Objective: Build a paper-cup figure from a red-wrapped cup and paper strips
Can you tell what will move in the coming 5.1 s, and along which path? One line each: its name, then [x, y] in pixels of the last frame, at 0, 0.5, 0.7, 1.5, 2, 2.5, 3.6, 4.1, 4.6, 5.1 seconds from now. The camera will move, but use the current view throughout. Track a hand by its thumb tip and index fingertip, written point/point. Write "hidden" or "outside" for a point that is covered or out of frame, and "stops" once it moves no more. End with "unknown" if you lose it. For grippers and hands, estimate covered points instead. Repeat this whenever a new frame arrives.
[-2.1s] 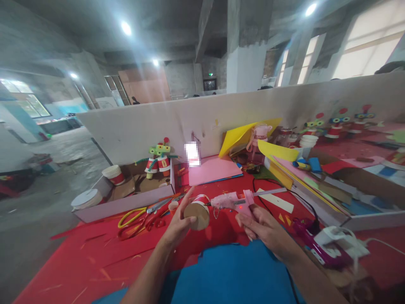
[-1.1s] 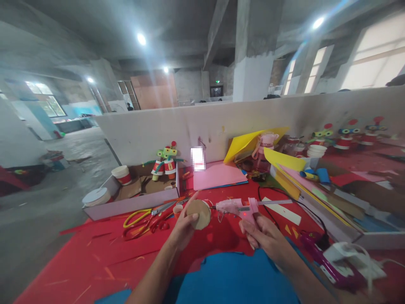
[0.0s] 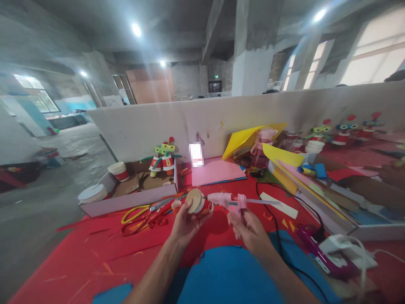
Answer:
pink hot glue gun: [229, 201] [226, 207] [225, 208] [229, 199] [228, 199] [229, 201] [244, 206] [234, 199] [230, 197] [230, 202]
right hand: [229, 212]/[230, 222] [225, 218]/[225, 224] [223, 220]/[223, 225] [227, 210]/[226, 215] [227, 211]/[227, 216] [227, 213]/[229, 221] [245, 217]/[245, 229] [235, 210]/[235, 221] [231, 207]/[233, 217] [231, 213]/[233, 224]

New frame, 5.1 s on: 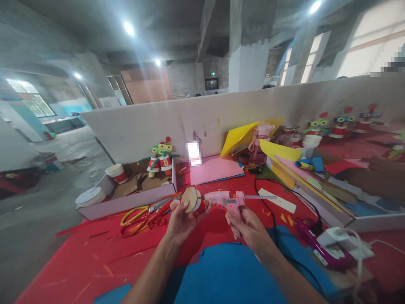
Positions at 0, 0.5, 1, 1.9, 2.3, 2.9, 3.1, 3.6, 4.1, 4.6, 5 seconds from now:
pink hot glue gun: [227, 200] [223, 202] [215, 206] [214, 208] [213, 208] [204, 220] [201, 223] [204, 223] [209, 217] [213, 213] [221, 206]
right hand: [228, 211]/[230, 222] [221, 214]/[221, 218] [216, 217]/[213, 211] [215, 219]/[213, 211] [214, 220]/[212, 211] [211, 231]/[205, 219] [210, 232]/[203, 219] [213, 230]/[206, 215] [216, 226]/[211, 213] [217, 223]/[214, 209] [221, 215]/[220, 209]

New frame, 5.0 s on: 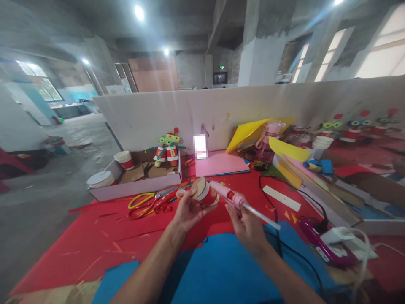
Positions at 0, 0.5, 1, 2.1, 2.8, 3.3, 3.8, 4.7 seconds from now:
red-wrapped paper cup with cardboard base: [204, 192] [201, 190] [206, 193] [216, 206] [215, 206] [216, 205] [211, 201] [213, 202]
pink hot glue gun: [229, 195] [246, 187] [247, 189] [249, 191] stops
left hand: [196, 190]/[203, 187] [196, 190]/[199, 186] [207, 201]/[201, 182] [204, 212]/[219, 190] [205, 209]/[220, 192] [217, 207]/[210, 185] [211, 205]/[210, 186] [212, 211]/[206, 181]
right hand: [228, 204]/[227, 199] [242, 193]/[242, 195] [245, 186]/[250, 189] [259, 216]/[259, 223] [224, 181]/[218, 185] [221, 181]/[215, 185] [218, 190]/[212, 192] [209, 203]/[209, 193]

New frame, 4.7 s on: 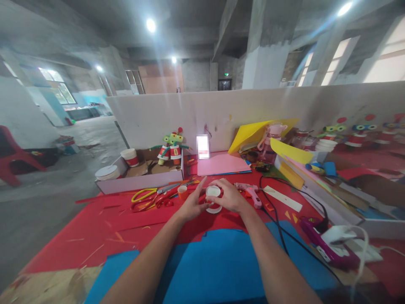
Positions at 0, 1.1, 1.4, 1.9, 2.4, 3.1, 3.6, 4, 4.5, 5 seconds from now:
red and yellow folded paper strip: hidden hidden hidden [200, 169] [212, 184] [211, 187] [207, 188] stops
red and yellow folded paper strip: hidden hidden hidden [196, 167] [196, 184] [198, 189] [194, 187] [192, 186] [194, 185] [196, 187]
left hand: [212, 205]/[207, 177] [198, 161]/[197, 156] [200, 163]/[199, 161] [201, 172]/[202, 168] [202, 184]/[202, 184] [203, 190]/[203, 186] [206, 190]/[201, 188] [203, 188]/[200, 185] [206, 190]/[205, 185] [207, 191]/[204, 188]
right hand: [209, 197]/[209, 188] [220, 179]/[221, 167] [221, 178]/[220, 168] [216, 181]/[214, 173] [211, 182]/[211, 185] [216, 179]/[216, 183] [209, 184]/[207, 185] [207, 187]/[208, 185] stops

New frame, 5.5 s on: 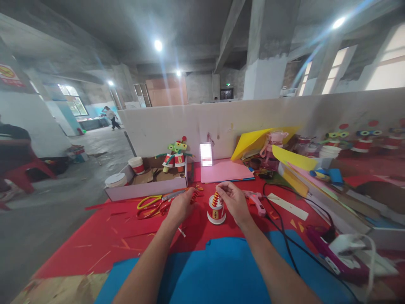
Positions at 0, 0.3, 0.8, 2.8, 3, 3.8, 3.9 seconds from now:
pink hot glue gun: [255, 198] [255, 198] [255, 198] [255, 198] [255, 198] [259, 183] [261, 188]
red and yellow folded paper strip: [216, 198] [218, 198] [207, 198] hidden [199, 197] [199, 196] [198, 193]
left hand: [196, 204]/[196, 193] [199, 208]/[200, 204] [200, 191]/[202, 194] unknown
right hand: [217, 188]/[218, 189] [218, 186]/[220, 189] [212, 193]/[214, 193] [235, 181]/[228, 184] [249, 185]/[249, 188] [258, 194]/[260, 192] [255, 195]/[254, 200]

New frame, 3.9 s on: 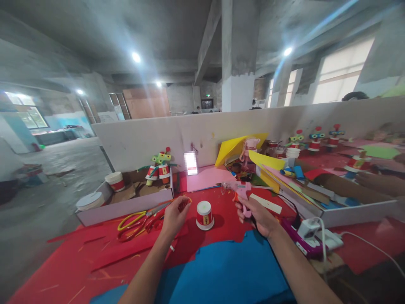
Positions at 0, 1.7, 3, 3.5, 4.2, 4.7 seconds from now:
pink hot glue gun: [240, 191] [217, 205] [218, 205] [218, 205] [234, 190] [233, 198]
right hand: [237, 198]/[237, 203] [217, 213]/[217, 219] [219, 213]/[222, 223] [219, 213]/[221, 222] [232, 196]/[233, 204] [231, 195]/[238, 198]

